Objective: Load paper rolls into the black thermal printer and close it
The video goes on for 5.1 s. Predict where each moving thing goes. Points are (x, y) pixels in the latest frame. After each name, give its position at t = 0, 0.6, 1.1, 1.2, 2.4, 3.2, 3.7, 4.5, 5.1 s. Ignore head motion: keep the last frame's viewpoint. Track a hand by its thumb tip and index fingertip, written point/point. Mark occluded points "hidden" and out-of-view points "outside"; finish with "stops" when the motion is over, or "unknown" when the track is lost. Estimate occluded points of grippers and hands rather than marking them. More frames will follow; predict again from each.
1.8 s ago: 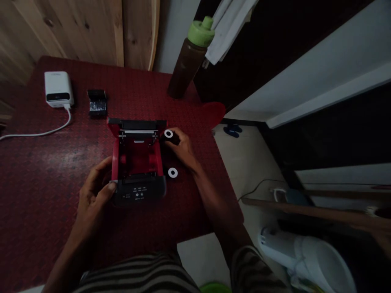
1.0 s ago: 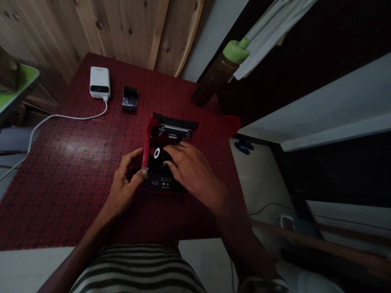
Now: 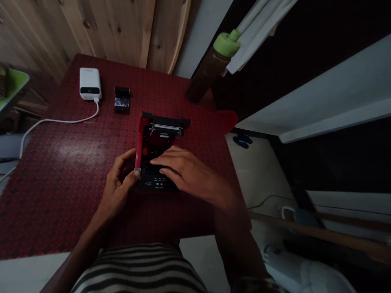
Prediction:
black paper roll with white core: hidden hidden hidden hidden hidden hidden (152, 152) (186, 138) (185, 138)
left hand: (141, 168)/(138, 152) (141, 121)/(147, 121) (147, 159)/(140, 142) (147, 159)/(140, 141) (143, 167)/(138, 149) (137, 169)/(136, 152) stops
right hand: (160, 165)/(148, 172) (166, 170)/(155, 170) (165, 177)/(155, 173) (165, 178)/(155, 169) (164, 190)/(184, 168) (157, 155)/(150, 157) (157, 158)/(152, 156) (180, 144)/(183, 137) (184, 172)/(187, 167)

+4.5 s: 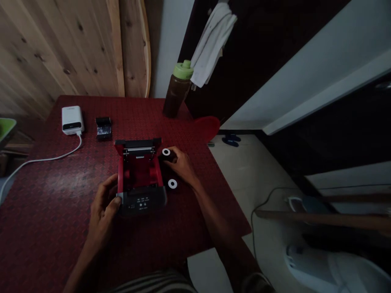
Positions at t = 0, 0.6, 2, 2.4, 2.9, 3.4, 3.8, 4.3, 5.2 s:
left hand: (120, 191)/(119, 176) (121, 192)/(119, 176) (119, 194)/(120, 176) (119, 193)/(120, 176) (116, 178)/(111, 159) (121, 161)/(119, 165) (122, 153)/(122, 158) (121, 152)/(122, 157) (127, 179)/(119, 161)
right hand: (162, 160)/(165, 153) (170, 186)/(172, 181) (143, 176)/(141, 180) (141, 180)/(133, 185) (140, 186)/(139, 191) (149, 185)/(143, 190) (145, 181)/(138, 186) (142, 183)/(133, 188) (149, 194)/(141, 194)

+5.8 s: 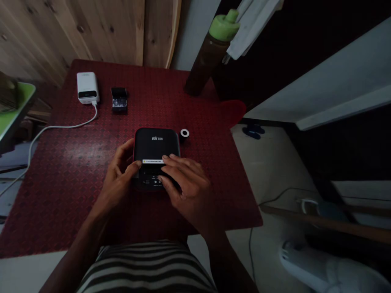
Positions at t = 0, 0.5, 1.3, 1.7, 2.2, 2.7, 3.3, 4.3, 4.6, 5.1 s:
black paper roll with white core: (184, 135) (184, 135) (184, 135) (184, 135) (184, 135) (184, 135) (184, 135) (185, 135) (210, 135) (148, 155)
black paper roll with white core: hidden hidden (154, 158) (154, 158) (149, 150) (170, 161) (191, 171) (184, 167) stops
left hand: (144, 159)/(137, 141) (138, 166)/(135, 151) (140, 168)/(135, 152) (134, 165)/(134, 152) stops
right hand: (162, 173)/(158, 171) (165, 185)/(178, 163) (162, 190)/(179, 164) (176, 164)/(167, 152) (162, 148)/(155, 148) (151, 155)/(148, 159) (189, 173)/(187, 166) (180, 143)/(181, 133) (195, 142)/(196, 134) (162, 160)/(154, 160)

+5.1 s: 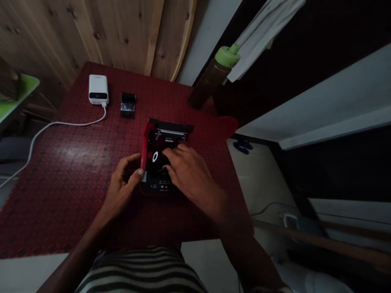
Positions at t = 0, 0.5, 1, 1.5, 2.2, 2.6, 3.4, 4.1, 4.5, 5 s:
black paper roll with white core: (159, 158) hidden hidden hidden hidden hidden hidden hidden hidden (167, 156)
left hand: (144, 167)/(142, 157) (144, 167)/(142, 157) (145, 167)/(142, 158) (154, 131)/(150, 113) (151, 163)/(144, 144) (150, 164)/(144, 147) (148, 171)/(143, 155) stops
right hand: (169, 164)/(162, 164) (165, 158)/(158, 160) (162, 169)/(157, 175) (175, 170)/(164, 170) (168, 178)/(156, 176) (170, 181)/(162, 172) (170, 193)/(192, 170) (172, 161)/(160, 160) (160, 154)/(149, 153) (169, 160)/(164, 155)

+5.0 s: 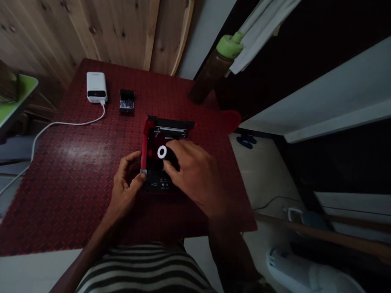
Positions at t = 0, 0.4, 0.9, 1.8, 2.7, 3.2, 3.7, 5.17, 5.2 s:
black paper roll with white core: (166, 154) (212, 127) (190, 135) stops
black paper roll with white core: (191, 170) (191, 170) (191, 170) (193, 158) hidden hidden hidden hidden hidden
left hand: (146, 170)/(141, 154) (145, 170)/(141, 153) (146, 169)/(141, 153) (145, 171)/(141, 153) (145, 171)/(142, 154) (145, 171)/(142, 154) (145, 170)/(141, 154) (151, 156)/(142, 136) (151, 158)/(143, 137)
right hand: (169, 157)/(163, 153) (201, 129)/(208, 126) (186, 145)/(189, 134) (191, 168)/(187, 155) (164, 156)/(155, 158) (160, 165)/(158, 175) (165, 161)/(159, 167) (174, 173)/(164, 176) (174, 173)/(164, 177)

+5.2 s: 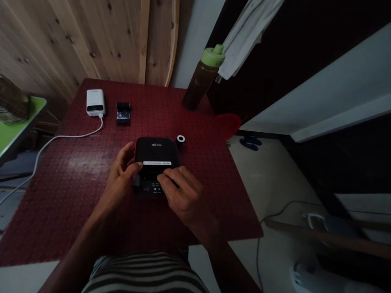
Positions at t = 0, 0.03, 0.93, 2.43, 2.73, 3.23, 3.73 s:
left hand: (142, 162)/(135, 143) (143, 163)/(136, 145) (135, 169)/(135, 156) (139, 174)/(137, 160) stops
right hand: (164, 176)/(156, 180) (164, 177)/(156, 181) (181, 184)/(180, 175) (184, 186)/(185, 169) (171, 151)/(170, 146) (159, 159)/(154, 160) (155, 163)/(152, 161)

